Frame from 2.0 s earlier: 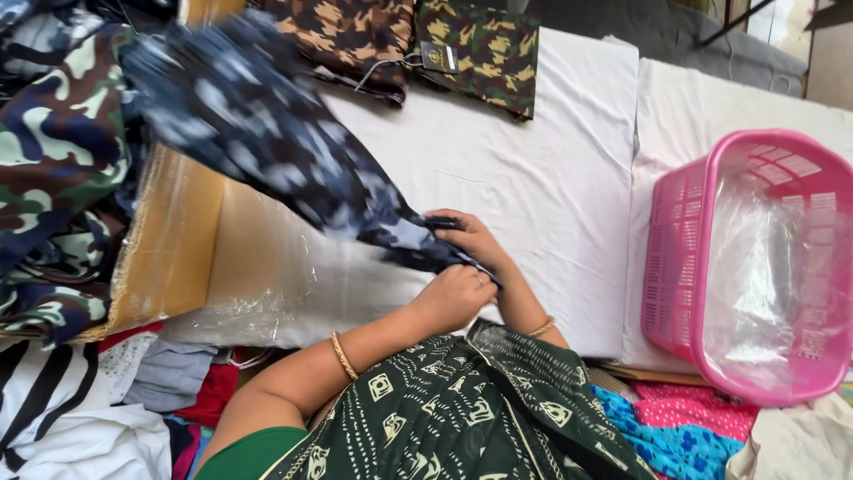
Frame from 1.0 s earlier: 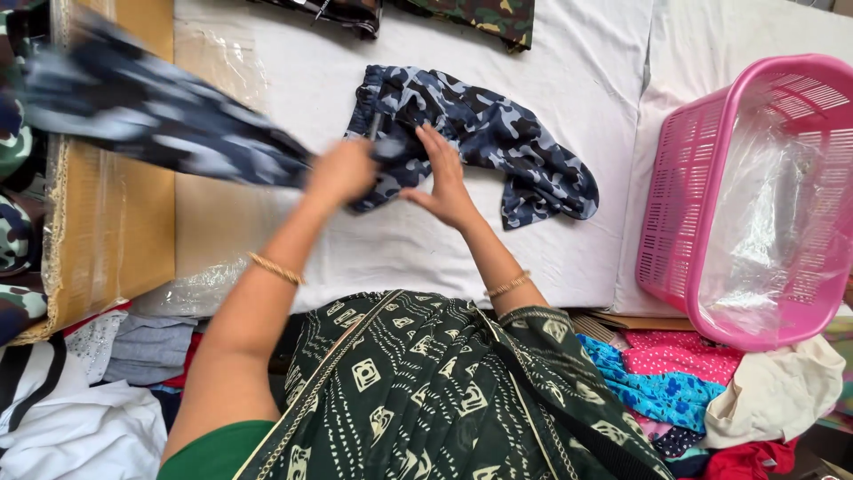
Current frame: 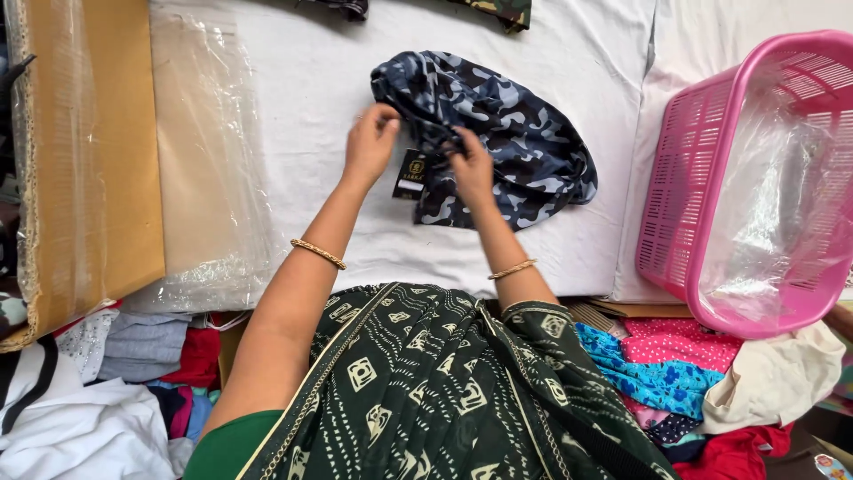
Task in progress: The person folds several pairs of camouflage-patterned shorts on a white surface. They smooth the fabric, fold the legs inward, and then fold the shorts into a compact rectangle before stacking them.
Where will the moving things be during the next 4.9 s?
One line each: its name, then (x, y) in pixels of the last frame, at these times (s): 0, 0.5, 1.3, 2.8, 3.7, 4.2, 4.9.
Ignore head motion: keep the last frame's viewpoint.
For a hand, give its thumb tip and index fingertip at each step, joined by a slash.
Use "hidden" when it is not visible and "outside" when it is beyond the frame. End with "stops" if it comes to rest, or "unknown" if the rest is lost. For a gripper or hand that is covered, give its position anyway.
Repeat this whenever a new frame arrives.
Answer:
blue camouflage pants: (480, 136) (535, 193) (463, 171) (439, 147) (419, 150) (413, 140) (388, 142)
left hand: (406, 130)/(401, 131) (417, 199)/(435, 191) (415, 157)/(430, 129) (338, 115)/(340, 91) (237, 130)/(238, 114) (235, 144)/(237, 130) (220, 153)/(217, 119)
right hand: (443, 148)/(448, 131) (675, 197)/(657, 183) (486, 118)/(485, 111) (514, 189)/(513, 173) (635, 189)/(638, 169) (671, 114)/(699, 87) (679, 181)/(669, 174)

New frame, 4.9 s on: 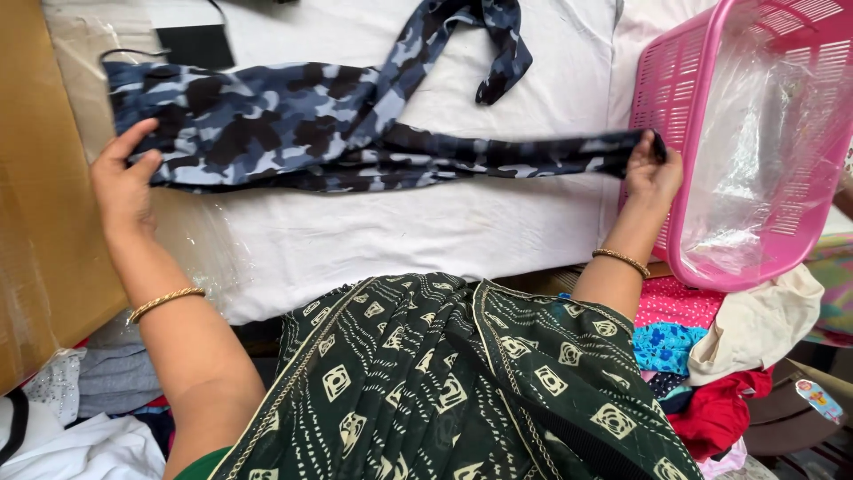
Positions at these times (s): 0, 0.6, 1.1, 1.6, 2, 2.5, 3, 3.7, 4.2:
blue camouflage pants: (349, 129) (346, 134) (345, 136) (351, 144) (359, 141) (369, 141) stops
left hand: (167, 160)/(157, 125) (164, 160)/(152, 126) (163, 177)/(149, 138) (274, 171)/(245, 126) (270, 197)/(251, 130) (383, 178)/(392, 160) (413, 135)/(413, 130) (401, 147)/(406, 149) (394, 159)/(401, 153)
right hand: (667, 138)/(656, 132) (581, 156)/(607, 149) (600, 151)/(604, 149) (573, 57)/(577, 43) (612, 164)/(605, 145) (477, 179)/(472, 166) (462, 115)/(467, 100) (435, 84)/(443, 84) (351, 105)/(333, 76)

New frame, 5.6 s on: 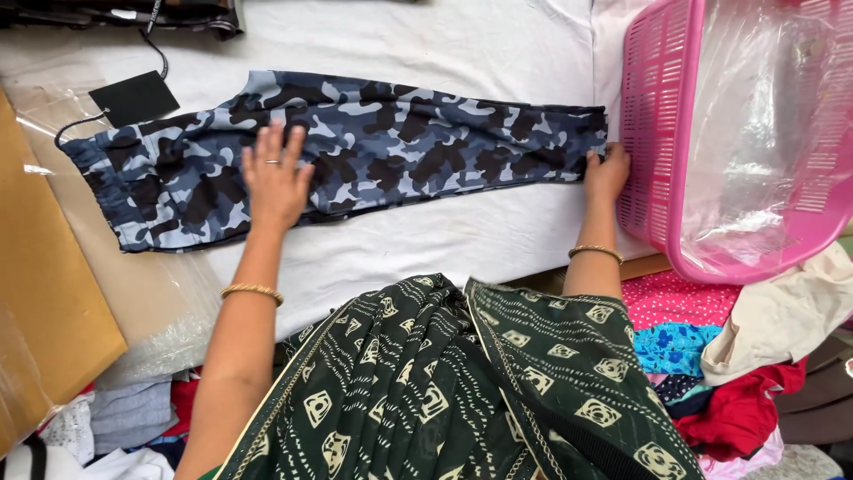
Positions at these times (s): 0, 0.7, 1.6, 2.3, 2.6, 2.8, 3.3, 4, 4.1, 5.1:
blue camouflage pants: (340, 149) (372, 135) (298, 138) (367, 137) (376, 136) (376, 133) (371, 135) (331, 145) (321, 150) (321, 153)
left hand: (311, 166)/(299, 127) (176, 190)/(131, 167) (380, 237)/(384, 213) (381, 194)/(375, 158) (311, 196)/(302, 163) (310, 200)/(302, 167) (294, 177)/(273, 142) (310, 147)/(322, 130) (285, 143)/(298, 132) (301, 147)/(279, 109)
right hand: (591, 151)/(609, 145) (670, 100)/(685, 92) (482, 114)/(488, 108) (508, 126)/(523, 103) (416, 150)/(417, 126) (444, 131)/(442, 117) (440, 135)/(458, 103) (342, 165)/(348, 136) (319, 180)/(318, 155) (333, 149)/(331, 108)

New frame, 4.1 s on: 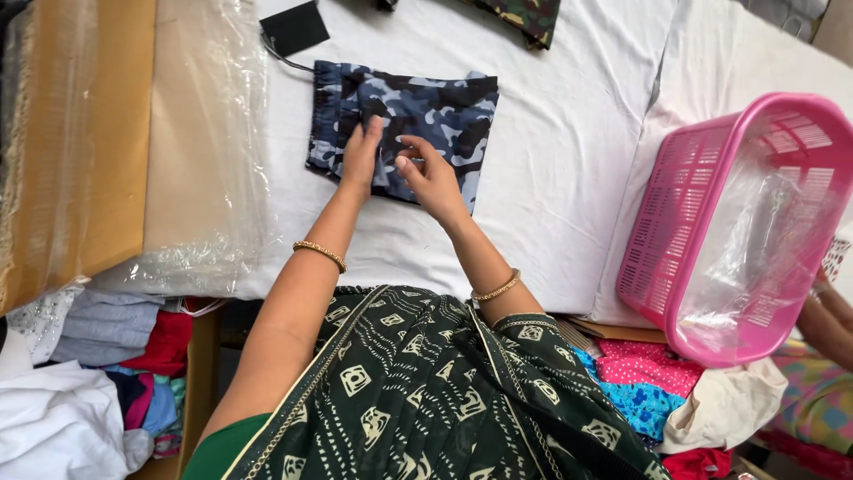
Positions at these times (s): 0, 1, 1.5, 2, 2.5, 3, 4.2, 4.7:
blue camouflage pants: (404, 137) (400, 140) (404, 147) (402, 141) (472, 151) (466, 150) (466, 146) (502, 150)
left hand: (373, 119)/(382, 114) (387, 128)/(384, 87) (343, 117)/(332, 80) (426, 161)/(432, 146) (351, 140)/(323, 123) (346, 131)/(319, 99) (443, 185)/(451, 146) (443, 184)/(451, 145)
right hand: (404, 162)/(407, 140) (412, 141)/(426, 104) (478, 140)/(498, 115) (426, 148)/(425, 144) (558, 173)/(573, 160) (558, 176)/(580, 169) (519, 164)/(536, 163) (737, 206)/(755, 215)

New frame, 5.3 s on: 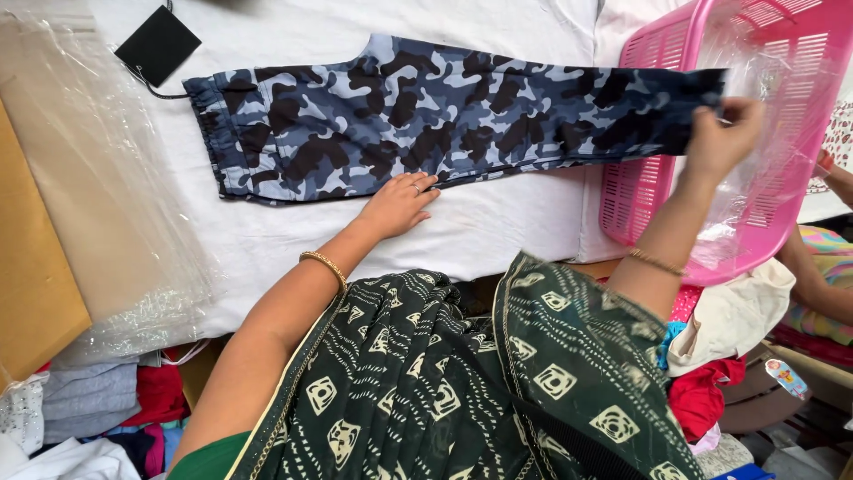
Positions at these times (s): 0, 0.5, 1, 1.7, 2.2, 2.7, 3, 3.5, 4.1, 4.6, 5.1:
blue camouflage pants: (426, 117) (381, 124) (374, 127) (320, 134) (290, 132) (289, 123) (297, 123) outside outside outside outside
left hand: (428, 215)/(437, 191) (404, 129)/(406, 109) (424, 174)/(419, 129) (303, 116)/(335, 107) (227, 145)/(195, 103) (267, 130)/(238, 89) (223, 138)/(172, 112) outside outside outside outside
right hand: (705, 112)/(724, 105) (427, 140)/(436, 129) (497, 123)/(520, 94) (345, 170)/(345, 144) (380, 141)/(377, 133) (317, 143)/(318, 102) (388, 112)/(410, 87) outside outside outside outside

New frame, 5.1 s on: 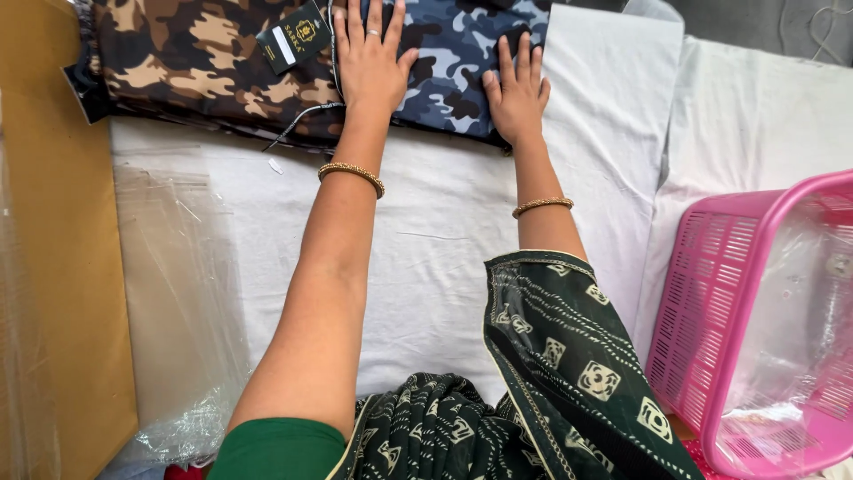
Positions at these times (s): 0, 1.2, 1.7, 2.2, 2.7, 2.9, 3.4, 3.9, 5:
blue camouflage pants: (446, 64) (411, 129) stops
green, navy and brown camouflage pants: hidden outside hidden outside (321, 393) outside (428, 411) (449, 395) (446, 409)
black brand tag on a string: (293, 37) (293, 37) (293, 37) (293, 37) (293, 37) (293, 37) (293, 37) (258, 37) (375, 83)
left hand: (419, 47)/outside outside (154, 455)/(134, 456) (301, 362)/(310, 342) (344, 337)/(348, 332) (418, 372)/(431, 354) (299, 154)/(288, 127) (238, 87)/(232, 65) (242, 135)/(254, 129)
right hand: (487, 71)/(503, 38) (408, 363)/(406, 333) (385, 382)/(396, 332) (549, 316)/(533, 304) (488, 320)/(492, 303) (417, 389)/(404, 334) (440, 349)/(441, 316) (444, 349)/(451, 322) (441, 343)/(448, 318)

